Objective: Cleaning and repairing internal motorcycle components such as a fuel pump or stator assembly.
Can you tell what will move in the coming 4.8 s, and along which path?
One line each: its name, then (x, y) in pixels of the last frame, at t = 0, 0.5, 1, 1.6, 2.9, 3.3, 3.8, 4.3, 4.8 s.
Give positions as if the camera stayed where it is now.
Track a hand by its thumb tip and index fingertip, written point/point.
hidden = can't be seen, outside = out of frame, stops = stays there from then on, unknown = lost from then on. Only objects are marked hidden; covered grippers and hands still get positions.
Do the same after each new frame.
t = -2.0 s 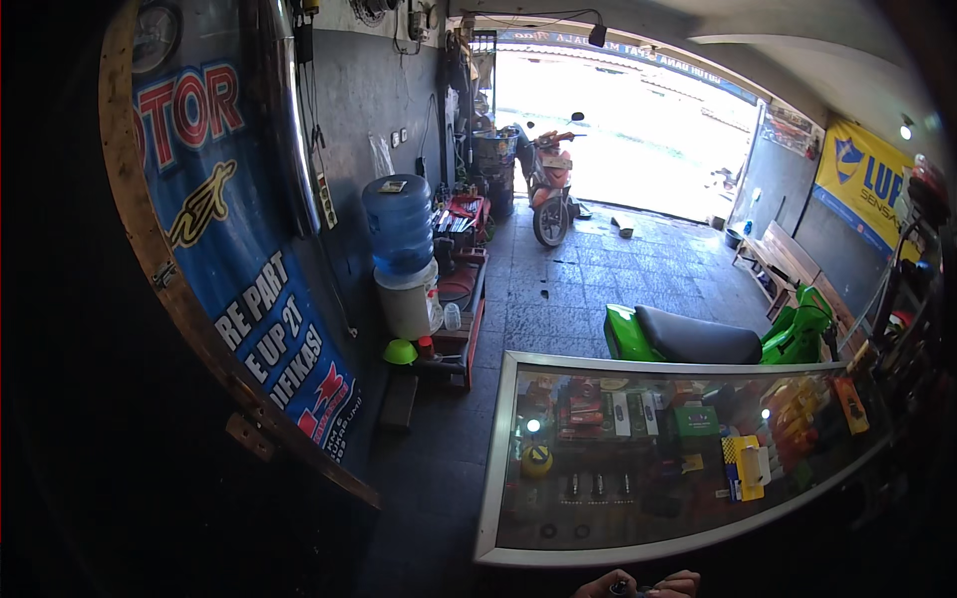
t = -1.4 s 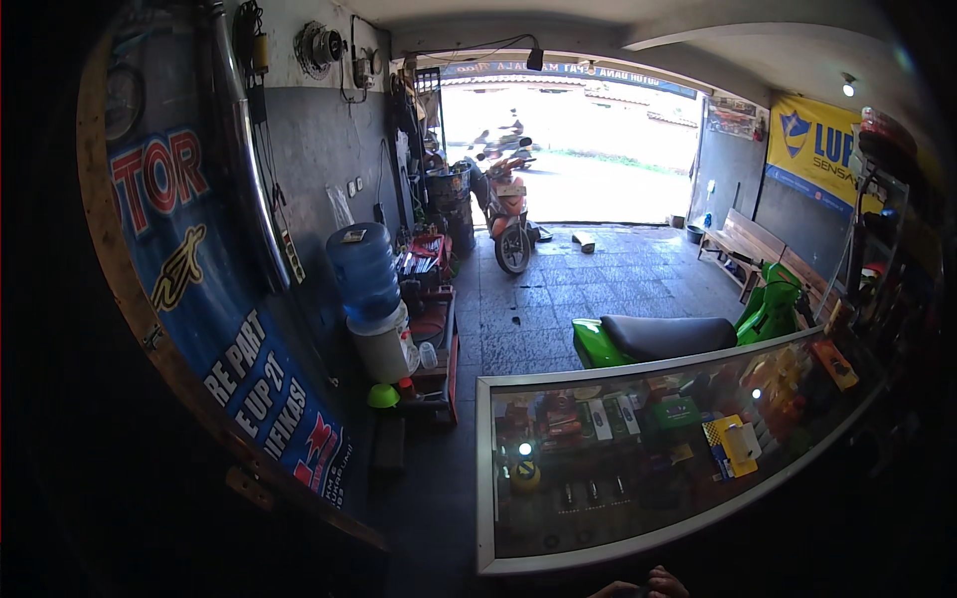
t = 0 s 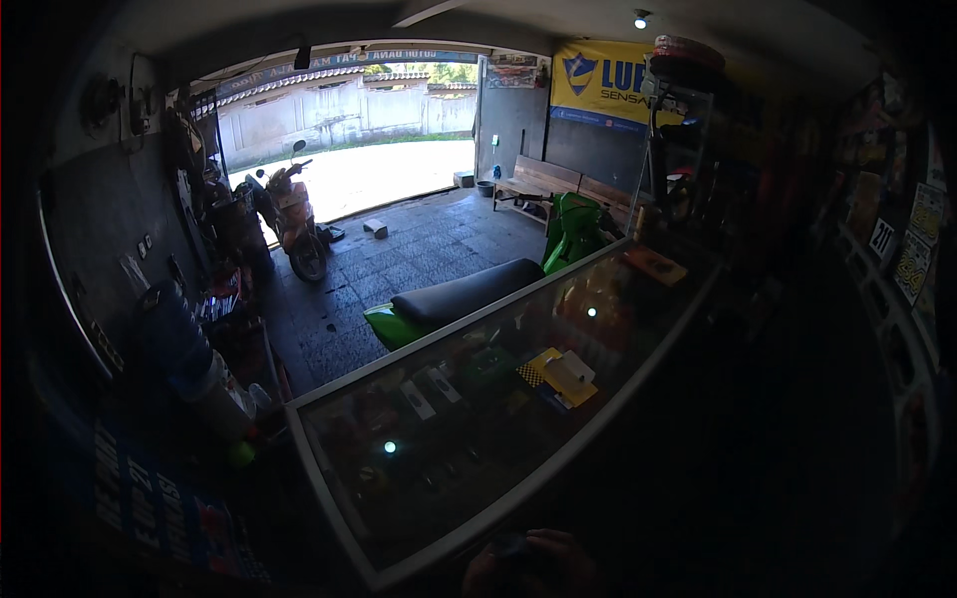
small metal cylindrical pump: hidden (520, 553) outside outside outside outside outside outside outside
left hand: (497, 554)/(520, 545) (500, 547)/(514, 542) (545, 583)/(545, 587) outside outside outside outside outside outside
right hand: (527, 575)/(533, 542) (527, 578)/(537, 553) outside/(575, 597) outside outside outside outside outside outside

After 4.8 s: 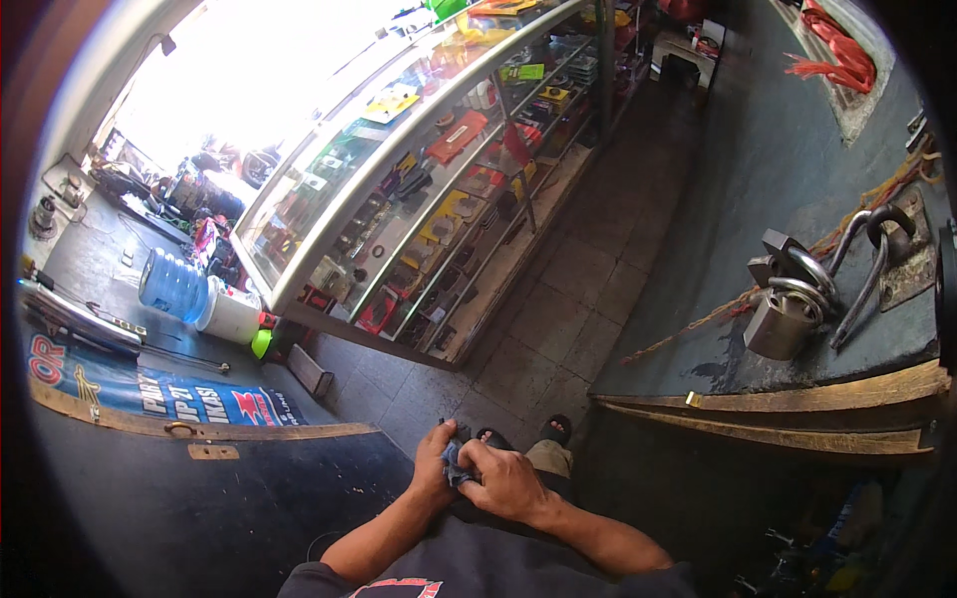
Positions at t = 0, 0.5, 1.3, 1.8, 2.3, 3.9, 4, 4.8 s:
blue rag: (455, 463) (470, 449) (459, 392) (451, 401) (457, 388) hidden hidden hidden
small metal cylindrical pump: (444, 426) (462, 422) (448, 388) (441, 400) (452, 388) (445, 396) hidden hidden
left hand: (447, 420)/(455, 431) (470, 421)/(474, 425) (452, 384)/(453, 389) (445, 397)/(445, 403) (457, 383)/(459, 385) (455, 393)/(456, 396) (453, 395)/(454, 397) (456, 384)/(458, 390)
right hand: (462, 479)/(468, 458) (469, 459)/(488, 454) (469, 279)/(479, 258) (466, 267)/(461, 257) (465, 262)/(460, 254) (442, 297)/(442, 290) (451, 262)/(453, 253) (434, 259)/(436, 248)

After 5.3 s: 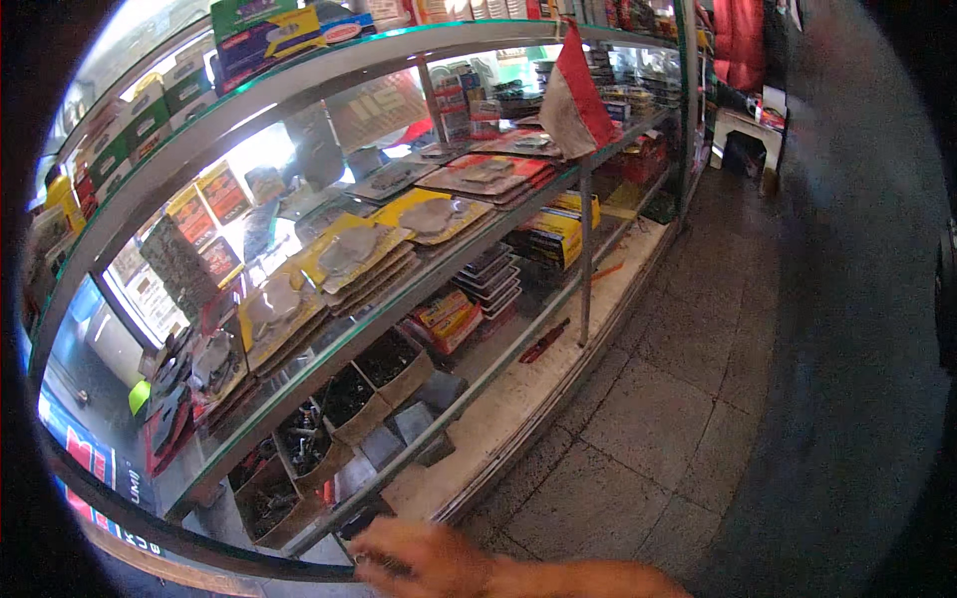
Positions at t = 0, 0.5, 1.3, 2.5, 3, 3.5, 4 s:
blue rag: hidden hidden hidden (56, 355) (120, 261) (176, 207) (199, 173)
small metal cylindrical pump: hidden outside hidden (55, 347) (129, 257) (178, 209) (189, 185)
left hand: outside outside outside (64, 331)/(62, 339) (134, 244)/(134, 255) (183, 197)/(184, 205) (194, 179)/(193, 181)
right hand: (374, 578)/(362, 554) outside outside outside (167, 488)/(194, 504) (233, 295)/(249, 307) (264, 169)/(266, 174)

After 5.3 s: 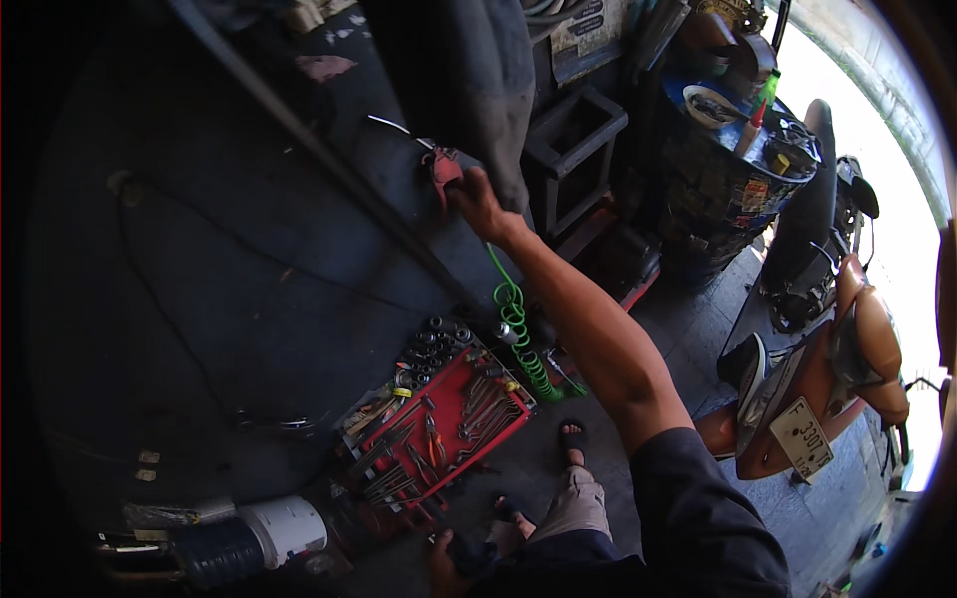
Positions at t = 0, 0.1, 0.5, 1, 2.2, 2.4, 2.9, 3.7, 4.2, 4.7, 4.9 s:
blue rag: (470, 555) (480, 551) (551, 503) hidden hidden hidden (823, 505) (779, 371) (752, 371) (779, 366) (779, 366)
small metal cylindrical pump: (434, 538) (443, 529) hidden hidden hidden (740, 573) (825, 478) (775, 368) (751, 376) hidden hidden
red air blow gun with green coiled hose: (446, 172) (433, 182) (513, 417) (516, 521) (744, 564) (811, 567) hidden (869, 367) (860, 358) (839, 371) (837, 369)
left hand: (442, 533)/(444, 525) (456, 528)/(453, 519) (543, 455)/(530, 447) (542, 521)/(535, 520) (680, 568)/(675, 565) (747, 575)/(742, 572) (831, 476)/(824, 478) (780, 365)/(771, 367) (754, 373)/(747, 374) (812, 377)/(812, 369) (803, 355)/(799, 344)
right hand: (446, 201)/(452, 180) (451, 201)/(456, 184) (521, 441)/(537, 421) (533, 375)/(552, 356) (696, 561)/(699, 535) (764, 557)/(766, 544) (871, 458)/(865, 454) (842, 394)/(835, 397) (836, 385)/(831, 387) (813, 394)/(810, 397) (810, 388)/(808, 393)

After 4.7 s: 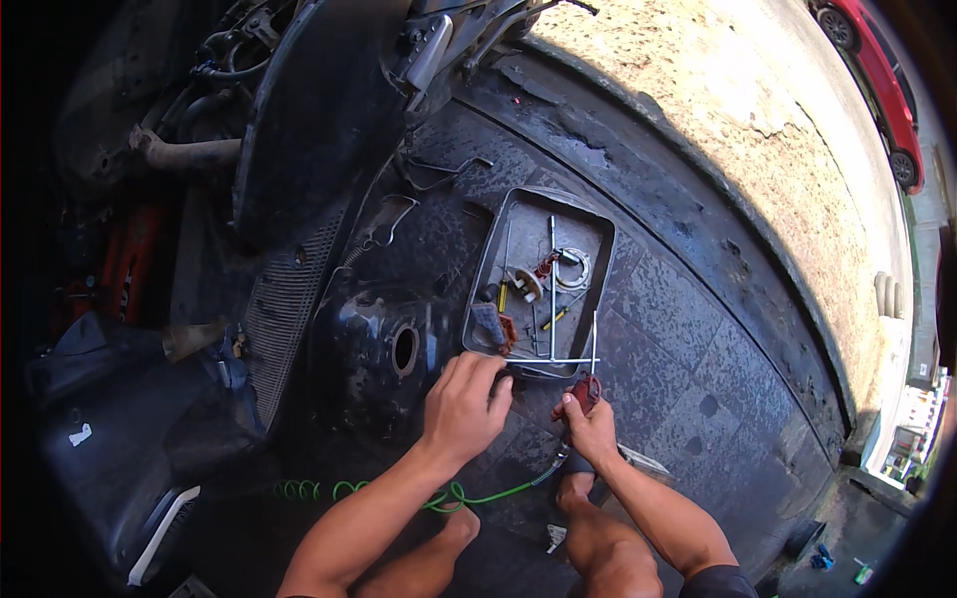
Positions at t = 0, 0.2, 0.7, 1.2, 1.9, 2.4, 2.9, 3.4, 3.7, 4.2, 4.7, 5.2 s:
red air blow gun with green coiled hose: (585, 395) (570, 375) (552, 347) (549, 343) (547, 340) (562, 321) (563, 326) (568, 371) (556, 382) (537, 392) (554, 360) (533, 350)
orange-brown fuel pump housing with strainer and float: (498, 329) (498, 329) (498, 329) (498, 329) (498, 329) (498, 329) (498, 329) (493, 329) (484, 326) (482, 299) (487, 290) (500, 330)
round fuel pump cover with red wires: (526, 283) (529, 268) (522, 255) (518, 265) (512, 271) (522, 257) (525, 270) (529, 284) stops
left hand: (492, 377)/(485, 353) (530, 284)/(512, 254) (535, 260)/(525, 252) (525, 251)/(524, 255) (519, 248)/(517, 252) (527, 257)/(519, 248) (542, 260)/(544, 244) (495, 333)/(456, 306) (490, 322)/(443, 301) (465, 292)/(467, 264) (456, 277)/(478, 250) (465, 281)/(495, 289)
right hand: (564, 397)/(563, 400) (553, 381)/(551, 391) (541, 358)/(547, 372) (541, 349)/(544, 373) (540, 354)/(550, 364) (555, 334)/(558, 348) (556, 337)/(560, 349) (556, 372)/(546, 385) (542, 387)/(535, 388) (524, 404)/(519, 399) (535, 366)/(527, 364) (510, 352)/(510, 326)

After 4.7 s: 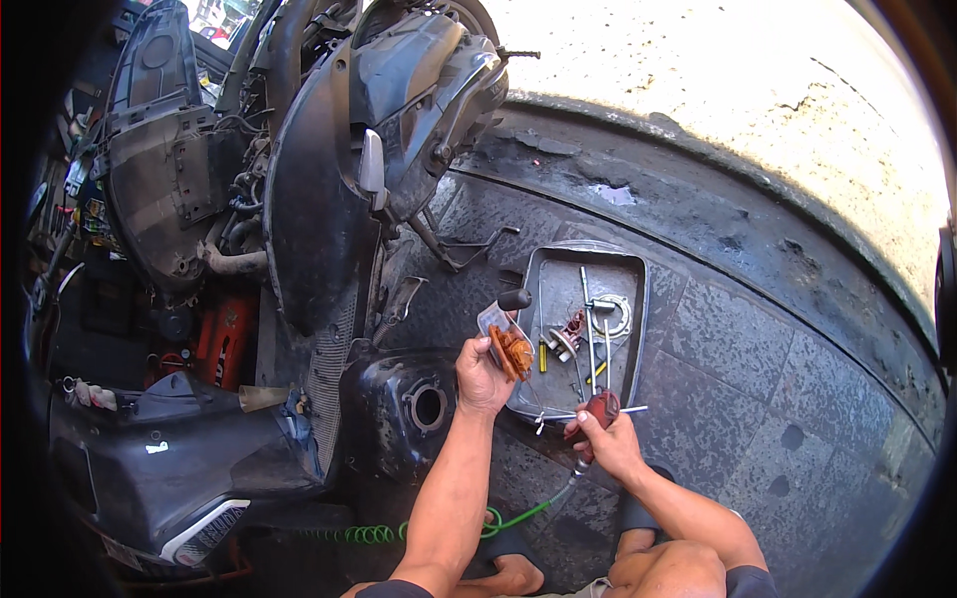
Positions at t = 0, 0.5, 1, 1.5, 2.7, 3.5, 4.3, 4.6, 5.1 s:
red air blow gun with green coiled hose: (600, 411) (569, 402) (569, 404) (578, 404) (545, 393) (526, 364) (524, 351) (540, 361) (577, 468)
orange-brown fuel pump housing with strainer and float: (510, 348) (526, 385) (533, 381) (538, 396) (498, 291) (494, 307) (484, 322) (478, 313) (505, 331)
left hand: (485, 339)/(507, 313) (495, 343)/(528, 347) (511, 345)/(531, 344) (526, 362)/(536, 360) (476, 267)/(483, 269) (452, 267)/(481, 273) (453, 271)/(490, 274) (437, 265)/(479, 275) (484, 305)/(500, 305)
right hand: (577, 419)/(574, 418) (542, 405)/(547, 381) (537, 403)/(546, 387) (556, 395)/(561, 379) (531, 399)/(545, 412) (517, 375)/(530, 382) (515, 363)/(530, 377) (525, 376)/(542, 390) (565, 468)/(563, 463)

